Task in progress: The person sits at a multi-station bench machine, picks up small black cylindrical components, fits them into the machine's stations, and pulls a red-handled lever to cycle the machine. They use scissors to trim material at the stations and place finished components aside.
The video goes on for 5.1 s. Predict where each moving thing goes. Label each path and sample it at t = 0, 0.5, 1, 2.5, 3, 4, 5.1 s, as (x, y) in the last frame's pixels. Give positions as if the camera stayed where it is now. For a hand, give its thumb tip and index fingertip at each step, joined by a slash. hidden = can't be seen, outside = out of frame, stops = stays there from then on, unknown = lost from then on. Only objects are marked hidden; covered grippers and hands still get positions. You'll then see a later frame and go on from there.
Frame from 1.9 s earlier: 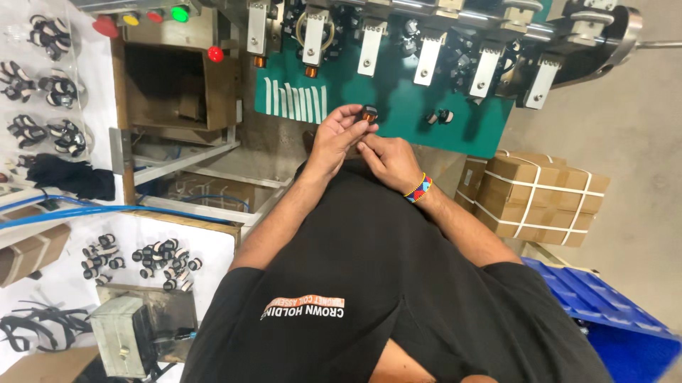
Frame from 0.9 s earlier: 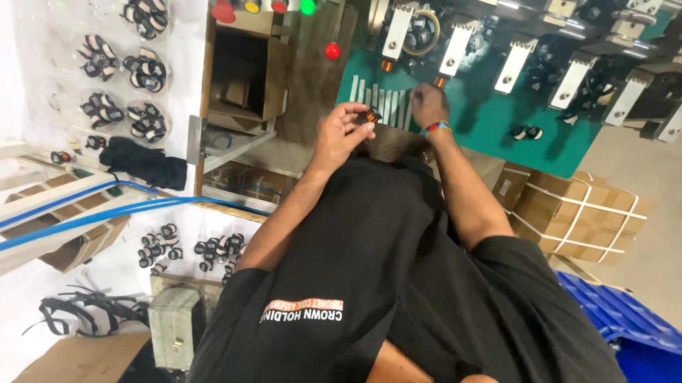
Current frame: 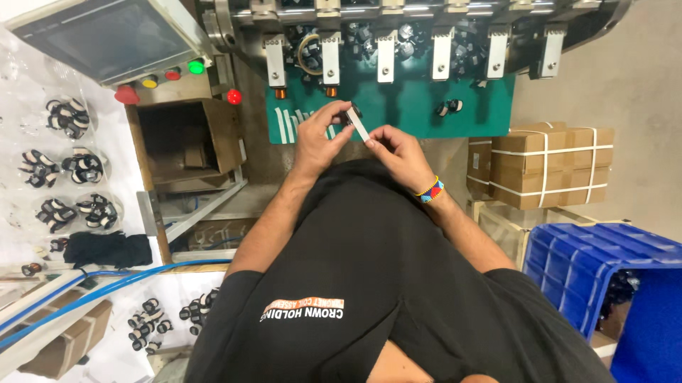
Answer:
black bobbin with copper winding: (352, 114) (388, 139) (414, 150) (438, 129) stops
black bobbin with copper winding: (331, 91) (331, 91) (331, 91) (331, 91) (349, 163) (440, 147) (335, 172)
white tape strip: (359, 126) (397, 142) (426, 151) hidden hidden hidden hidden
left hand: (350, 128)/(346, 104) (387, 146)/(395, 134) (421, 161)/(420, 141) (353, 110)/(353, 115) (349, 176)/(356, 155) (422, 152)/(417, 133) (335, 176)/(334, 160)
right hand: (369, 143)/(370, 143) (414, 138)/(416, 133) (430, 164)/(430, 143) (363, 115)/(360, 104) (367, 139)/(366, 167) (435, 167)/(431, 167) outside

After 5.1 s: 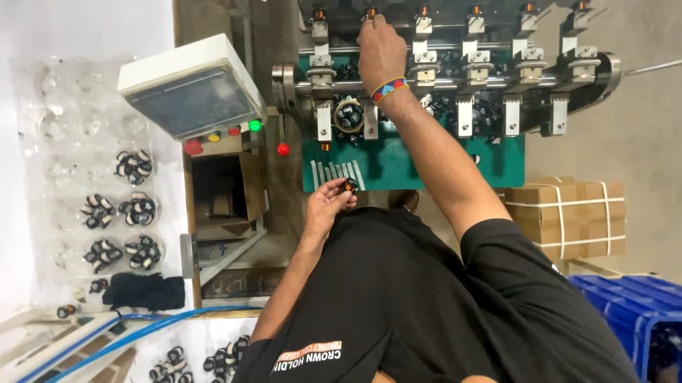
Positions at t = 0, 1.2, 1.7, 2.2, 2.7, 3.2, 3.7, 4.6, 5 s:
black bobbin with copper winding: (348, 186) (358, 182) (342, 201) (346, 192) (341, 200) (326, 207) (330, 201) (343, 204) (333, 194)
white tape strip: (359, 174) (359, 174) (359, 174) (359, 174) (359, 174) (359, 174) (348, 187) (363, 191) (341, 175)
left hand: (347, 194)/(346, 181) (358, 190)/(355, 177) (339, 208)/(334, 195) (342, 199)/(339, 185) (340, 209)/(335, 196) (333, 211)/(323, 199) (344, 199)/(326, 186) (354, 207)/(343, 193) (328, 197)/(330, 179)
right hand: (361, 36)/(366, 31) (347, 64)/(344, 56) (311, 40)/(313, 44) (338, 36)/(335, 33) (383, 193)/(380, 178) (343, 173)/(345, 169) (350, 200)/(340, 195) (371, 208)/(371, 209) (349, 185)/(351, 183)

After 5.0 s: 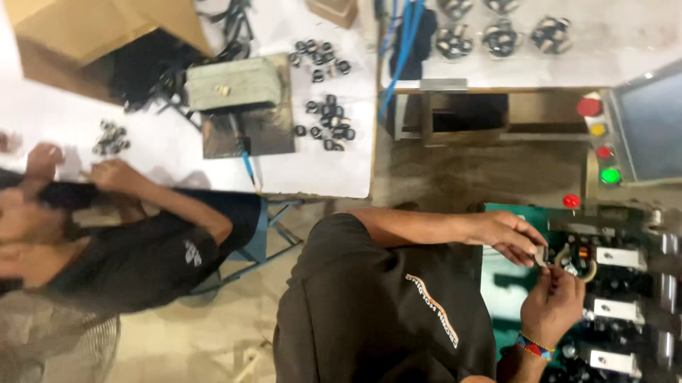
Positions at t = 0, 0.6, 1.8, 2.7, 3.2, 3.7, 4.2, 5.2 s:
black bobbin with copper winding: (539, 255) (518, 288) (485, 361) (486, 373) (487, 379) stops
white tape strip: (541, 259) (524, 298) (489, 365) hidden hidden hidden hidden hidden
left hand: (532, 248)/(543, 248) (515, 306)/(541, 285) (486, 372)/(491, 358) (501, 326)/(531, 314) (559, 342)/(586, 350) (530, 350)/(558, 354) (519, 333)/(546, 346) (516, 347)/(501, 345)
right hand: (545, 272)/(547, 274) (536, 305)/(539, 292) (489, 382)/(506, 378) (512, 367)/(523, 372) (398, 356)/(401, 356) (361, 334)/(360, 332) (364, 340)/(363, 336) (426, 364)/(426, 361)

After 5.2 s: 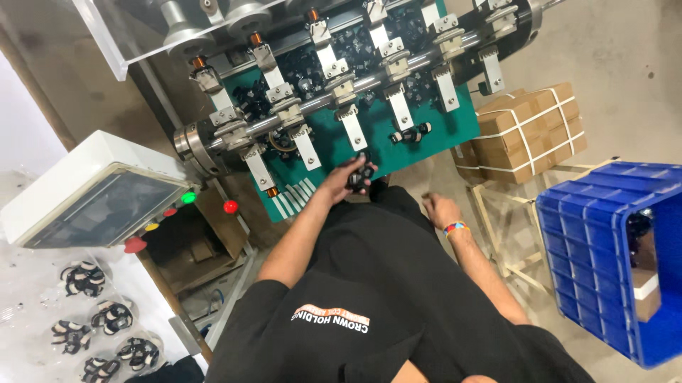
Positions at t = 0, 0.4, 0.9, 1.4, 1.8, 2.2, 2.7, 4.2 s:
handful of empty black bobbins: (360, 177) (361, 176) (394, 178) (428, 169) (437, 179) (450, 172) (419, 165) (392, 173)
empty black bobbin: hidden hidden hidden hidden hidden (493, 132) (519, 102) (513, 101)
left hand: (364, 155)/(370, 160) (369, 176)/(368, 164) (389, 157)/(402, 158) (433, 147)/(440, 150) (435, 156)/(445, 159) (445, 149)/(453, 150) (432, 162)/(419, 152) (400, 162)/(395, 147)
right hand: (422, 199)/(421, 194) (371, 174)/(372, 156) (404, 173)/(398, 143) (442, 142)/(432, 137) (445, 156)/(431, 154) (463, 138)/(456, 128) (487, 99)/(476, 102) (445, 129)/(431, 130)

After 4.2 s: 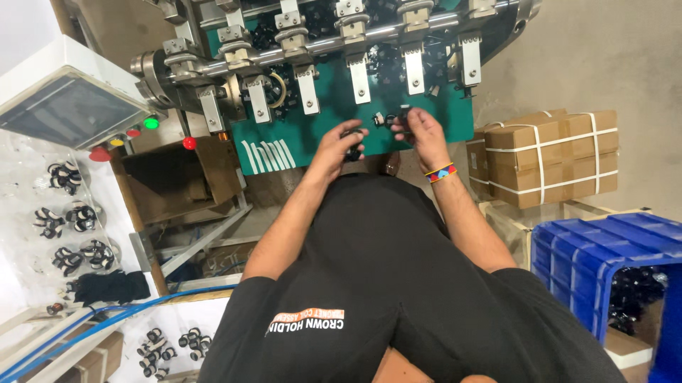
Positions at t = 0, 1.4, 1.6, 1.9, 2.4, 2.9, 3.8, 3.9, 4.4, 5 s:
handful of empty black bobbins: (352, 145) (341, 156) (342, 158) (343, 158) (335, 157) (337, 159) (285, 168) (284, 164) (272, 150) (288, 165)
empty black bobbin: hidden (341, 140) (340, 139) (348, 136) (360, 109) (354, 109) stops
empty black bobbin: hidden hidden hidden hidden hidden (335, 142) (313, 121) (306, 126) (301, 131) (294, 136)
left hand: (361, 135)/(362, 120) (340, 135)/(347, 138) (344, 137)/(347, 138) (346, 134)/(349, 134) (337, 141)/(340, 133) (338, 136)/(341, 124) (290, 142)/(292, 145) (285, 136)/(288, 143) (274, 124)/(280, 130) (287, 132)/(297, 140)
right hand: (412, 112)/(402, 112) (354, 149)/(362, 141) (353, 149)/(361, 140) (360, 141)/(361, 130) (379, 104)/(367, 109) (350, 143)/(345, 126) (335, 114)/(332, 118) (321, 127)/(323, 128) (298, 152)/(302, 145) (313, 138)/(313, 130)

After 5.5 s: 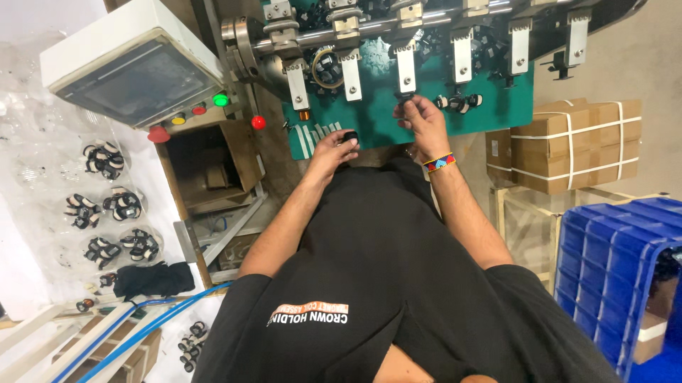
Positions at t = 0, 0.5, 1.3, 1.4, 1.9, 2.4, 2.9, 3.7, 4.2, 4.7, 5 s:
black bobbin with copper winding: (304, 115) (304, 115) (304, 115) (304, 115) (310, 114) (388, 120) (393, 117) stops
empty black bobbin: (350, 137) (365, 128) (357, 107) (363, 106) stops
empty black bobbin: (288, 126) (288, 126) (284, 121) (284, 125) (289, 142) (306, 143) (348, 137) (370, 141) (354, 142) (339, 135) (331, 146)
left hand: (358, 138)/(357, 127) (366, 137)/(358, 123) (294, 118)/(282, 103) (293, 117)/(282, 104) (298, 134)/(292, 127) (320, 139)/(309, 121) (353, 147)/(349, 114) outside outside (328, 141)/(326, 116) (335, 156)/(332, 132)
right hand: (408, 102)/(403, 102) (374, 133)/(369, 125) (364, 103)/(361, 104) (362, 106)/(353, 110) (312, 111)/(305, 119) (394, 100)/(376, 123) (361, 132)/(351, 131) (380, 139)/(372, 138) (364, 141)/(356, 142) (352, 130)/(341, 136) (343, 139)/(332, 147)

